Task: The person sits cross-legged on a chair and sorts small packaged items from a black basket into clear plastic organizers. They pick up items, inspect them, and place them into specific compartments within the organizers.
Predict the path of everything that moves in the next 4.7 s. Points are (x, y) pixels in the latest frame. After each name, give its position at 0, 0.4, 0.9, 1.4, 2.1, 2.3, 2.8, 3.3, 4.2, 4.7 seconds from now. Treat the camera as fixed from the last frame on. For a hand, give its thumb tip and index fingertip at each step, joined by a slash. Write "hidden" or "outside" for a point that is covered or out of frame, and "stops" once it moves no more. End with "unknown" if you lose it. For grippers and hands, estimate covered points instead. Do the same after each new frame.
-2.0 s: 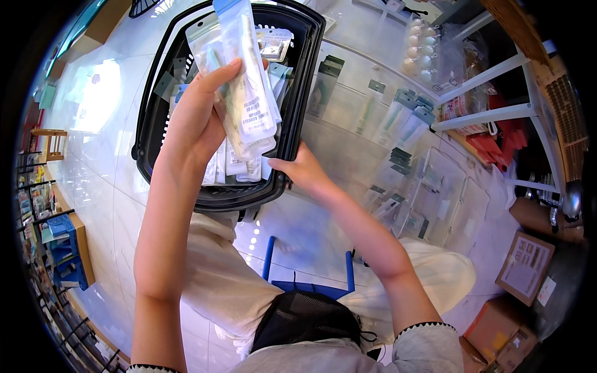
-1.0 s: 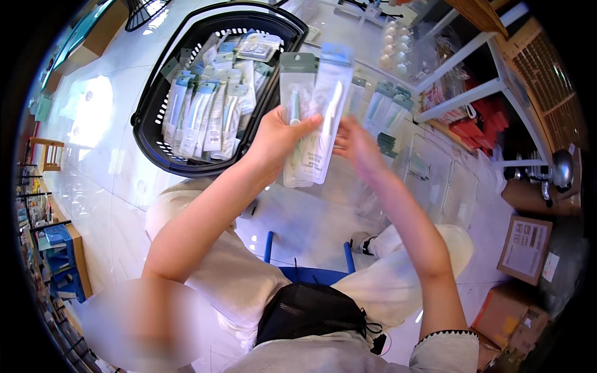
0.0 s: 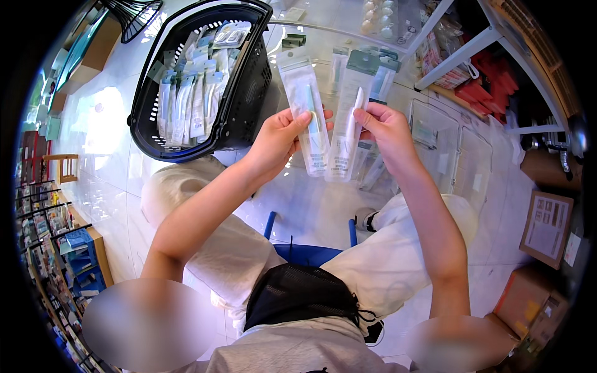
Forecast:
packaged white eyebrow razor: (351, 117) (341, 115) (344, 114) (342, 107) (513, 197) (470, 190) (451, 163) (461, 162) (461, 162) hidden
packaged mint-green eyebrow razor: (308, 117) (300, 111) (307, 108) (293, 94) (340, 113) (400, 101) (457, 150) (466, 165) (460, 165) (456, 175)
left hand: (308, 113)/(323, 111) (290, 103)/(313, 104) (311, 117)/(321, 108) (297, 112)/(303, 108) (339, 129)/(341, 127) (396, 123)/(397, 122) (456, 161)/(453, 161) (457, 171)/(458, 168) (442, 170)/(444, 169) (441, 174)/(443, 173)
right hand: (356, 109)/(349, 112) (347, 108)/(339, 111) (355, 104)/(344, 105) (341, 107)/(334, 111) (514, 194)/(513, 190) (471, 192)/(475, 189) (461, 164)/(464, 164) (463, 176)/(464, 176) (444, 170)/(452, 162) (447, 177)/(458, 173)

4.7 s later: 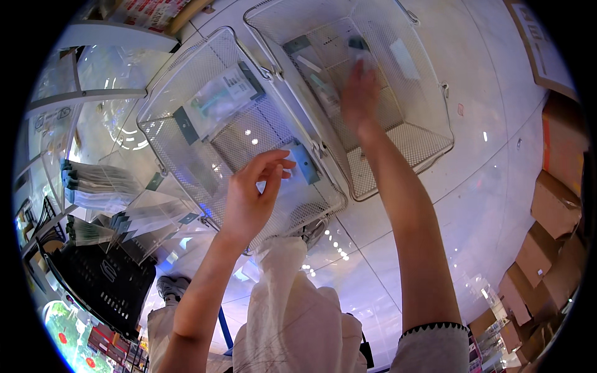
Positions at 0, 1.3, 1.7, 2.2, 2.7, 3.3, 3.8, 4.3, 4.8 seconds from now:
packaged white eyebrow razor: hidden hidden (372, 115) (386, 129) (375, 130) stops
packaged mint-green eyebrow razor: (362, 67) (325, 67) (325, 68) (321, 68) (312, 68) (304, 70) (327, 71) (355, 82) (350, 84)
packaged razor with spare blade: (312, 75) hidden hidden hidden (326, 81) (327, 36) (334, 43) stops
left hand: (277, 167)/(285, 154) (327, 104)/(318, 95) (328, 101)/(319, 93) (323, 98)/(317, 91) (319, 95)/(315, 91) (315, 95)/(312, 93) (326, 100)/(321, 92) (327, 113)/(327, 98) (296, 117)/(304, 101)
right hand: (350, 84)/(363, 63) (340, 98)/(345, 96) (373, 114)/(367, 119) (361, 115)/(364, 111) (318, 88)/(328, 84) (311, 43)/(305, 47) (356, 40)/(341, 50) (358, 75)/(356, 79) (357, 80)/(355, 95)

